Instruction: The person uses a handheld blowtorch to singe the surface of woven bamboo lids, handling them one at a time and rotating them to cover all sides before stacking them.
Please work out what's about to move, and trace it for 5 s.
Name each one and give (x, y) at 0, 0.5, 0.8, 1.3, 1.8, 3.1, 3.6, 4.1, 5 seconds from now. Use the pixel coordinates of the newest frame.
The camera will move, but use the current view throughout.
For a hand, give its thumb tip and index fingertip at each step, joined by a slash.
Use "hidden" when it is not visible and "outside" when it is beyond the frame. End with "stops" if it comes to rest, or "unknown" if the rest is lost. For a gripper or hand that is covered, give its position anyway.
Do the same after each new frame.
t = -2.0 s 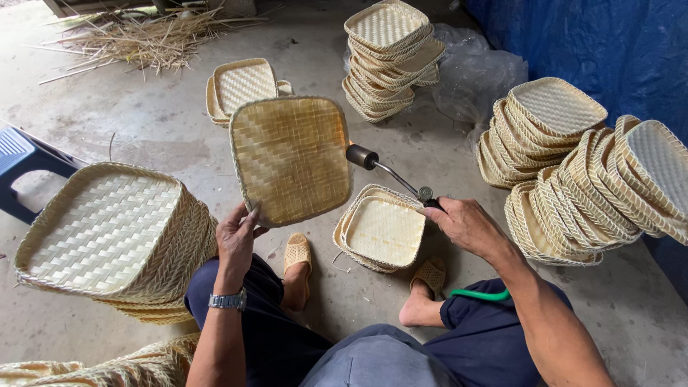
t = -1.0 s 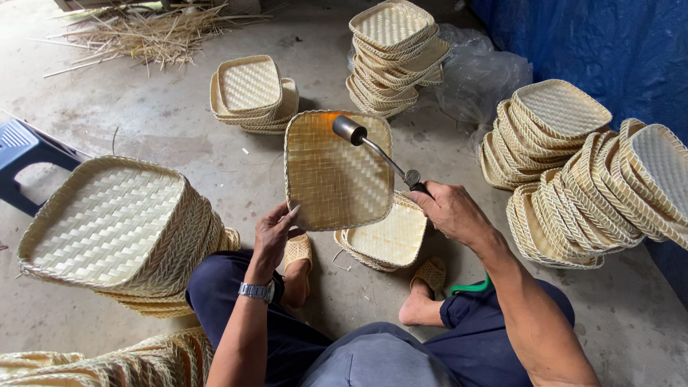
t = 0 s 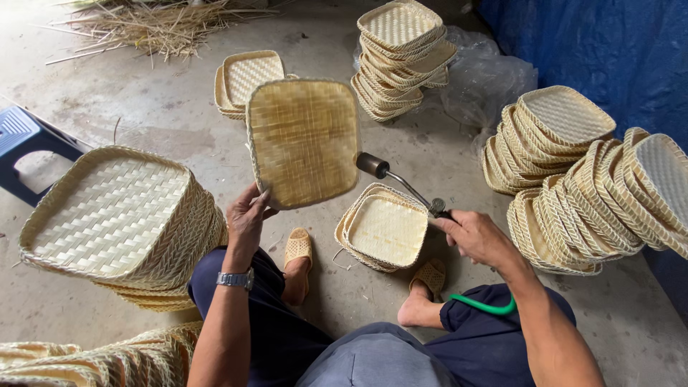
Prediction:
handheld gas blowtorch: (419, 197) (424, 165) (450, 139) (423, 143) (447, 167) (417, 194) (432, 197) (425, 209) (378, 209)
square woven bamboo lid: (304, 143) (341, 181) (361, 205) (372, 200) (349, 177) (310, 177) (295, 165) (286, 158) (317, 178)
left hand: (265, 193)/(266, 179) (280, 195)/(287, 183) (286, 201)/(294, 193) (383, 248)/(374, 214) (312, 198)/(313, 188) (253, 185)/(267, 181) (232, 185)/(241, 179) (222, 182)/(232, 177) (277, 187)/(291, 181)
right hand: (438, 222)/(448, 238) (436, 195)/(436, 201) (446, 182)/(455, 188) (416, 186)/(428, 188) (457, 195)/(463, 216) (441, 222)/(449, 240) (450, 223)/(461, 240) (443, 241)/(455, 259) (401, 234)/(405, 243)

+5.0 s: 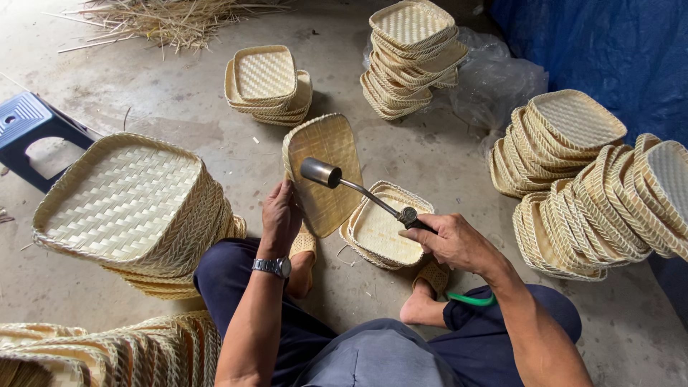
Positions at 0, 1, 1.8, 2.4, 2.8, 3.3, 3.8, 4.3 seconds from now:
handheld gas blowtorch: (385, 206) (396, 226) (457, 194) (406, 207) (425, 218) (448, 193) (437, 195) (439, 194)
square woven bamboo lid: (324, 174) (276, 149) (308, 175) (318, 165) (302, 163) (215, 73) (104, 176) (126, 184)
left hand: (284, 181)/(297, 175) (233, 183)/(238, 169) (239, 168)/(251, 160) (283, 166)/(291, 163) (261, 168)/(268, 158) (234, 121)/(230, 111) (175, 183)/(176, 177) (197, 209)/(160, 193)
right hand: (408, 233)/(411, 242) (425, 254)/(421, 253) (478, 221)/(485, 242) (431, 231)/(429, 238) (449, 246)/(448, 252) (464, 223)/(473, 240) (454, 222)/(461, 236) (456, 223)/(463, 235)

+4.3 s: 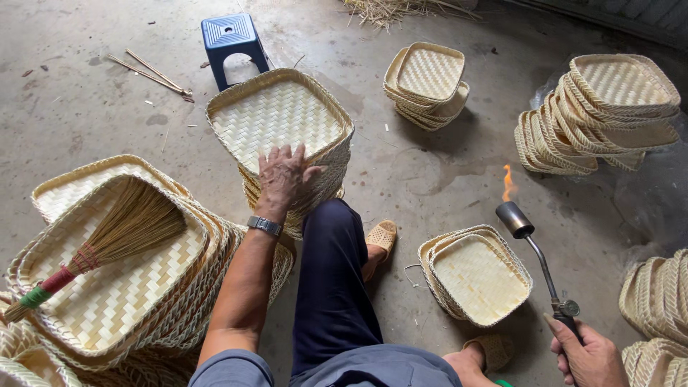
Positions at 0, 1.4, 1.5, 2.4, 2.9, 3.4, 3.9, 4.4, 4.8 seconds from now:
handheld gas blowtorch: (549, 283) (324, 149) (316, 138) (554, 157) (592, 197) (590, 203) (588, 208) (573, 208) (574, 209)
left hand: (319, 169)/(300, 142) (300, 177)/(300, 157) (302, 181)/(300, 158) (377, 185)/(373, 158) (298, 116)/(273, 90) (238, 97)/(236, 102) (249, 102)/(251, 99) (192, 87)/(187, 82) (150, 98)/(153, 100)
right hand: (553, 323)/(553, 340) (341, 165)/(356, 181) (331, 159)/(345, 176) (547, 190)/(550, 213) (581, 231)/(575, 256) (579, 238)/(574, 257) (576, 239)/(573, 264) (560, 240)/(563, 259) (563, 242)/(564, 261)

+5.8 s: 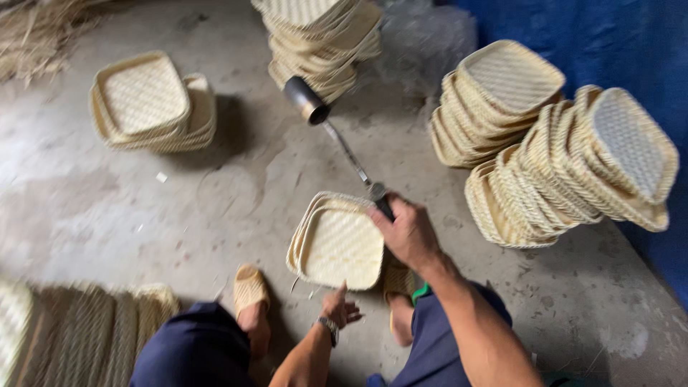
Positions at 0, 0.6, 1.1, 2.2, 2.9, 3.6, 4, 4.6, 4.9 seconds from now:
handheld gas blowtorch: (361, 172) (357, 180) (365, 191) (327, 263) (341, 247) (345, 220) (343, 228) (314, 239) (292, 256)
square woven bamboo lid: (342, 248) (335, 256) (322, 250) (128, 202) (174, 207) (205, 219) (213, 222) (226, 229) (240, 227)
left hand: (346, 278)/(345, 290) (351, 285)/(356, 286) (319, 297)/(320, 290) (155, 291)/(161, 279) (160, 289)/(160, 270) (165, 288)/(168, 269) (169, 285)/(169, 268) (180, 286)/(183, 272) (189, 281)/(193, 268)
right hand: (370, 207)/(382, 203) (370, 216)/(380, 204) (380, 231)/(389, 215) (351, 301)/(359, 289) (362, 287)/(374, 272) (361, 260)/(378, 264) (366, 255)/(386, 274) (336, 272)/(355, 284) (314, 294)/(333, 301)

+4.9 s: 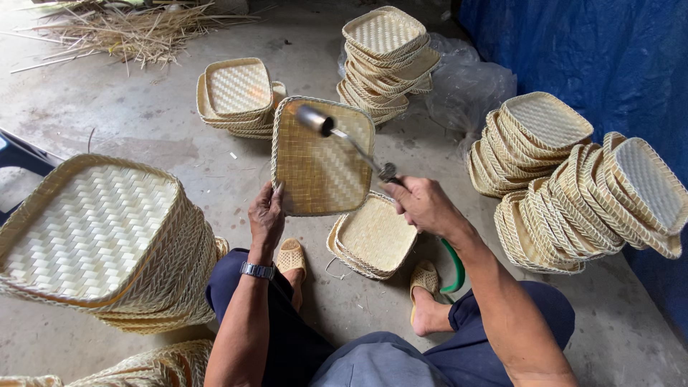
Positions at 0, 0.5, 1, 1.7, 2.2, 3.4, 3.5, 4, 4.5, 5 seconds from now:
handheld gas blowtorch: (372, 163) (372, 181) (398, 219) (412, 155) (415, 137) (376, 201) (372, 193) (369, 180) (375, 220) (394, 207)
square woven bamboo lid: (323, 157) (320, 156) (290, 149) (329, 199) (354, 208) (288, 139) (295, 144) (315, 156) (273, 135) (257, 134)
left hand: (279, 187)/(281, 182) (278, 188)/(284, 181) (253, 186)/(259, 178) (266, 183)/(273, 182) (259, 166)/(278, 160) (281, 205)/(284, 197) (282, 207)/(287, 198) (285, 210)/(296, 201) (258, 201)/(262, 186) (239, 197)/(246, 186)
right hand: (384, 190)/(392, 208) (391, 203)/(392, 211) (419, 240)/(415, 240) (411, 192)/(429, 194) (410, 182)/(415, 182) (394, 233)/(394, 228) (390, 224)/(391, 220) (377, 219)/(379, 217) (397, 249)/(393, 245) (412, 236)/(419, 237)

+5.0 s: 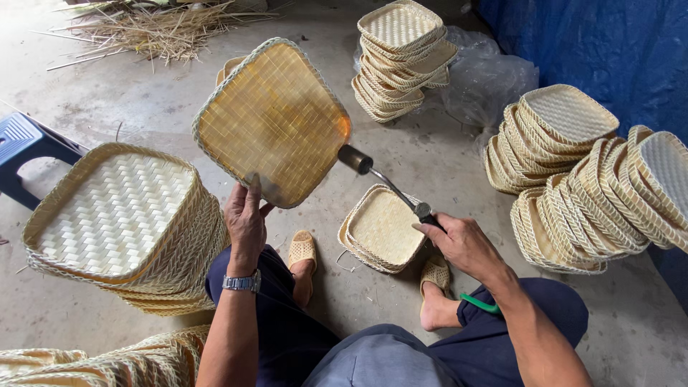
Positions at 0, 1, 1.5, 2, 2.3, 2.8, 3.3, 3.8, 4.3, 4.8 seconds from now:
handheld gas blowtorch: (405, 199) (416, 170) (419, 184) (363, 195) (399, 218) (409, 188) (408, 151) (407, 152) (413, 205) (434, 197)
square woven bamboo lid: (272, 123) (296, 149) (300, 151) (322, 145) (291, 131) (322, 165) (356, 224) (373, 210) (339, 172) (316, 173)
left hand: (253, 183)/(260, 173) (252, 178)/(262, 171) (253, 178)/(263, 170) (272, 180)/(281, 171) (243, 172)/(253, 164) (264, 170)/(269, 164) (314, 180)/(316, 176) (406, 247)/(392, 229) (316, 188)/(314, 178) (273, 173)/(273, 171)
right hand: (422, 228)/(430, 230) (430, 199)/(435, 214) (428, 213)/(437, 233) (383, 220)/(383, 223) (420, 248)/(420, 250) (430, 216)/(427, 223) (403, 197)/(418, 195) (397, 190)/(410, 195) (432, 233)/(432, 242) (449, 222)/(462, 243)

